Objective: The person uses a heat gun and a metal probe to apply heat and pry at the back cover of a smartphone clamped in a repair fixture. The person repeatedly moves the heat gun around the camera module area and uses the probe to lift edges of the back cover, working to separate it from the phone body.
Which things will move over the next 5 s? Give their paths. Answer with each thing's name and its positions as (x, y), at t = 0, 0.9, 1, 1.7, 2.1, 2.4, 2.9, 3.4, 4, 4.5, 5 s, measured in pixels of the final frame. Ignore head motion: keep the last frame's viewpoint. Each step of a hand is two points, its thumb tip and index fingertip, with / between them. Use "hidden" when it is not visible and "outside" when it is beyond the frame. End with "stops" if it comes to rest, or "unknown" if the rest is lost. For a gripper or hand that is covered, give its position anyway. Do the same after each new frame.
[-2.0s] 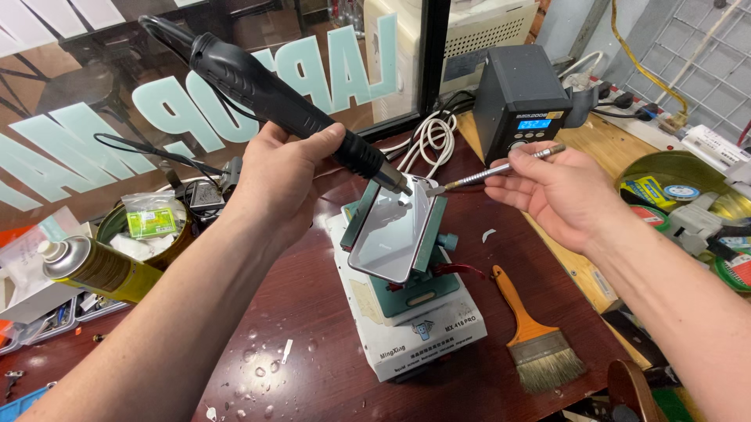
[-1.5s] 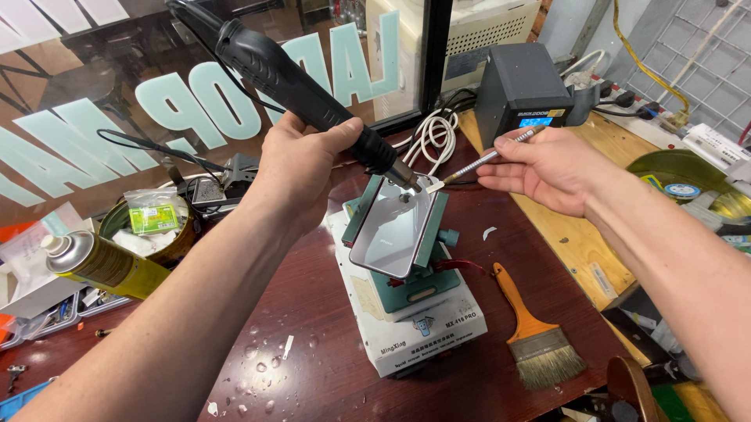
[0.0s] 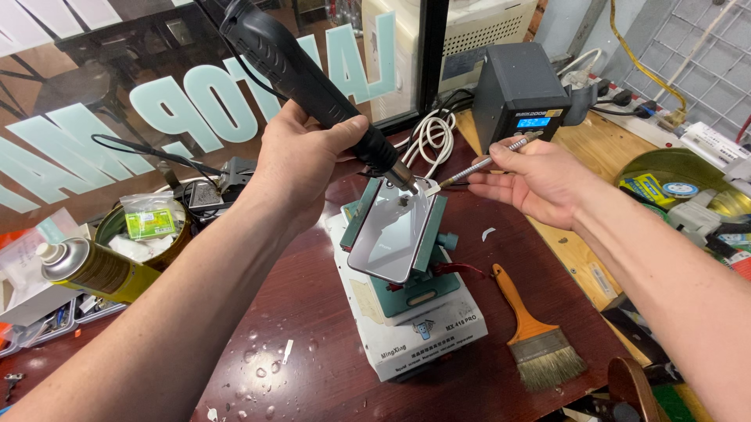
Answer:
black heat gun: (312, 89) (318, 89) (319, 90) (311, 70) (283, 86) (272, 92) (299, 96) (306, 100) (311, 93) (298, 94) (303, 89)
metal pry probe: (479, 165) (478, 169) (479, 169) (480, 168) (476, 183) (487, 171) (475, 170) (474, 172) (475, 169) (494, 168) (480, 171)
left hand: (359, 122)/(345, 113) (363, 123)/(349, 113) (361, 125)/(346, 112) (359, 103)/(344, 90) (329, 115)/(316, 107) (323, 117)/(311, 110) (348, 127)/(334, 117) (353, 130)/(339, 120) (360, 125)/(345, 114) (348, 123)/(337, 117) (350, 121)/(338, 112)
right hand: (495, 145)/(493, 152) (492, 148)/(481, 161) (492, 148)/(481, 161) (493, 148)/(483, 161) (489, 164)/(480, 178) (505, 149)/(496, 156) (493, 149)/(487, 156) (490, 151)/(485, 158) (495, 147)/(489, 155) (516, 149)/(510, 153) (502, 148)/(496, 158)

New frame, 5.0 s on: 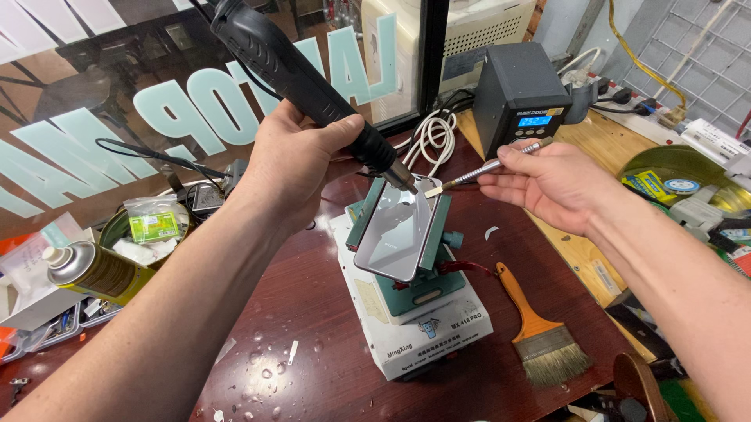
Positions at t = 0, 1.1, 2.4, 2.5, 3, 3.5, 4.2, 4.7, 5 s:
black heat gun: (307, 89) (304, 87) (316, 85) (317, 87) (316, 89) (317, 90) (320, 84) (313, 72) (319, 83)
left hand: (354, 120)/(342, 112) (351, 114)/(342, 109) (360, 116)/(350, 108) (361, 117)/(348, 107) (359, 119)/(349, 112) (363, 119)/(350, 111) (364, 116)/(351, 106) (361, 104)/(348, 96) (363, 116)/(349, 106)
right hand: (505, 148)/(499, 157) (514, 142)/(505, 148) (506, 146)/(502, 151) (501, 144)/(498, 152) (498, 147)/(499, 152) (493, 148)/(492, 155) (494, 151)/(488, 161) (496, 150)/(491, 158) (491, 145)/(480, 156)

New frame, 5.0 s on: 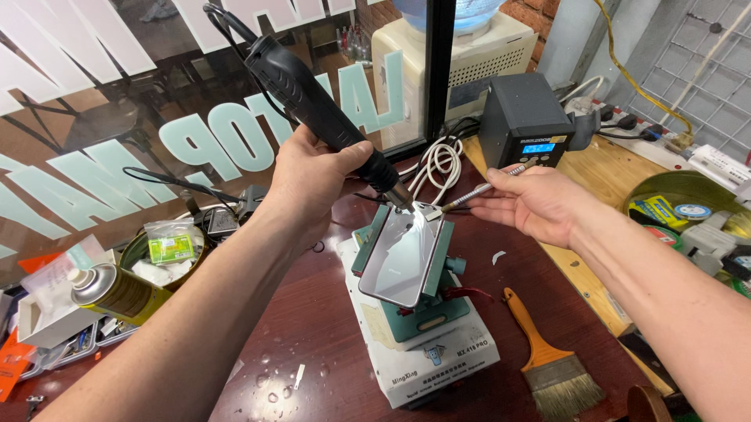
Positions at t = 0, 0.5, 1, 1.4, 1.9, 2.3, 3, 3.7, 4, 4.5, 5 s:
black heat gun: (323, 115) (315, 111) (321, 116) (320, 118) (327, 120) (323, 122) (328, 122) (335, 128) (335, 126) (319, 122) (256, 143)
metal pry probe: (481, 190) (481, 185) (483, 191) (482, 192) (484, 192) (500, 179) (497, 185) (491, 194) (492, 198) (487, 198) (493, 174)
left hand: (365, 146)/(352, 136) (359, 137)/(350, 129) (364, 146)/(350, 137) (364, 148)/(350, 137) (371, 148)/(357, 136) (369, 150)/(355, 141) (372, 154)/(358, 146) (377, 159)/(366, 146) (379, 160)/(367, 145) (365, 150)/(352, 140) (300, 165)/(294, 161)
right hand: (493, 168)/(483, 179) (494, 166)/(485, 177) (495, 170)/(487, 180) (495, 171)/(487, 182) (494, 172)/(487, 182) (511, 157)/(501, 166) (506, 165)/(502, 175) (503, 175)/(496, 186) (506, 178)/(497, 188) (505, 178)/(495, 189) (512, 157)/(504, 163)

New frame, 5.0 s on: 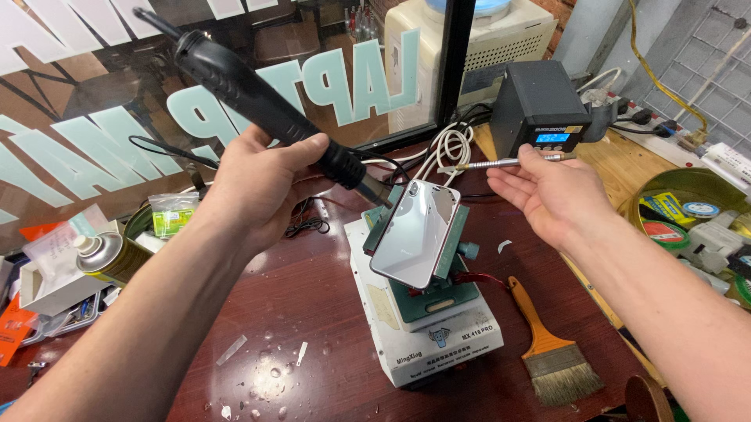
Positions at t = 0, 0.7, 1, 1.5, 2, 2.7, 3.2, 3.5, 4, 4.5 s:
black heat gun: (275, 115) (335, 89) (336, 90) (335, 89) (332, 92) (277, 142) (260, 155) (269, 143) (318, 133) (302, 147)
metal pry probe: (505, 163) (499, 178) (496, 171) (488, 169) (490, 172) (495, 239) (500, 242) (514, 241) (537, 256) (549, 201)
left hand: (317, 139)/(311, 135) (376, 116)/(364, 110) (376, 121)/(365, 115) (377, 119)/(363, 112) (375, 122)/(362, 113) (322, 159)/(314, 155) (310, 171)/(297, 167) (318, 162)/(305, 157) (365, 156)/(351, 154) (347, 167)/(337, 166)
right hand: (525, 147)/(517, 153) (514, 163)/(509, 170) (509, 155)/(505, 163) (501, 153)/(498, 160) (502, 157)/(492, 165) (460, 254)/(474, 246) (467, 257)/(472, 252) (477, 242)/(483, 255) (487, 226)/(490, 237) (571, 149)/(542, 181)

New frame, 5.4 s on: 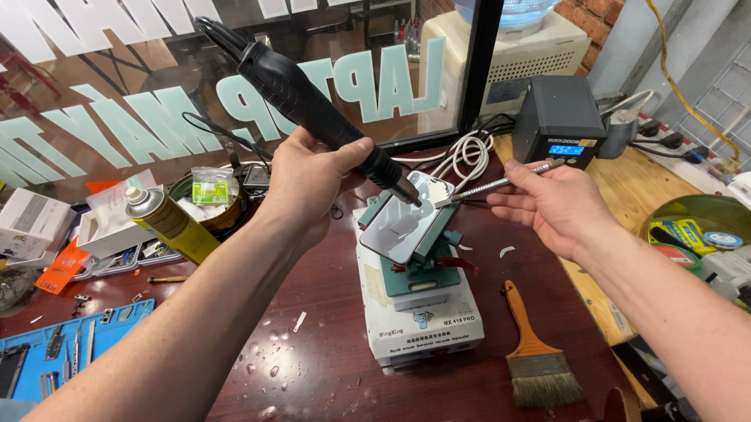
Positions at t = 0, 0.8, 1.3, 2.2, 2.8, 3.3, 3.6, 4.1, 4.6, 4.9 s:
black heat gun: (325, 120) (338, 110) (341, 110) (344, 110) (336, 116) (338, 117) (345, 93) (339, 104) (333, 108) (337, 115)
left hand: (365, 143)/(352, 139) (378, 139)/(367, 131) (380, 138)/(369, 127) (383, 141)/(372, 130) (375, 149)/(363, 134) (375, 151)/(364, 138) (386, 122)/(375, 114) (378, 136)/(367, 128) (371, 142)/(361, 132) (377, 147)/(364, 137)

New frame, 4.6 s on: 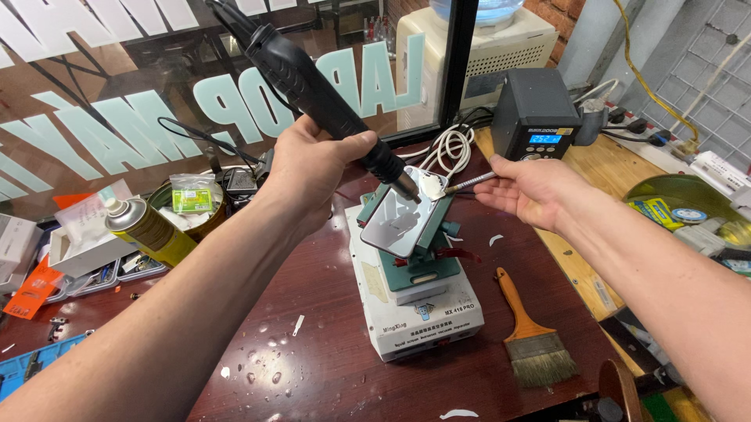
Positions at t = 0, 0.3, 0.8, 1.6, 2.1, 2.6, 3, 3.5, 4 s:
black heat gun: (329, 108) (333, 115) (330, 118) (329, 115) (318, 111) (322, 108) (318, 106) (330, 95) (328, 90)
left hand: (368, 139)/(356, 130) (373, 144)/(360, 135) (370, 147)/(356, 138) (364, 140)/(352, 138) (355, 133)/(346, 129) (357, 127)/(349, 122) (354, 124)/(344, 120) (368, 117)/(358, 111) (363, 114)/(352, 111)
right hand: (495, 157)/(491, 170) (494, 158)/(491, 171) (495, 158)/(492, 173) (501, 153)/(499, 168) (504, 164)/(501, 162) (500, 170)/(499, 170) (499, 172)/(499, 172) (498, 171)/(495, 171) (504, 168)/(502, 167)

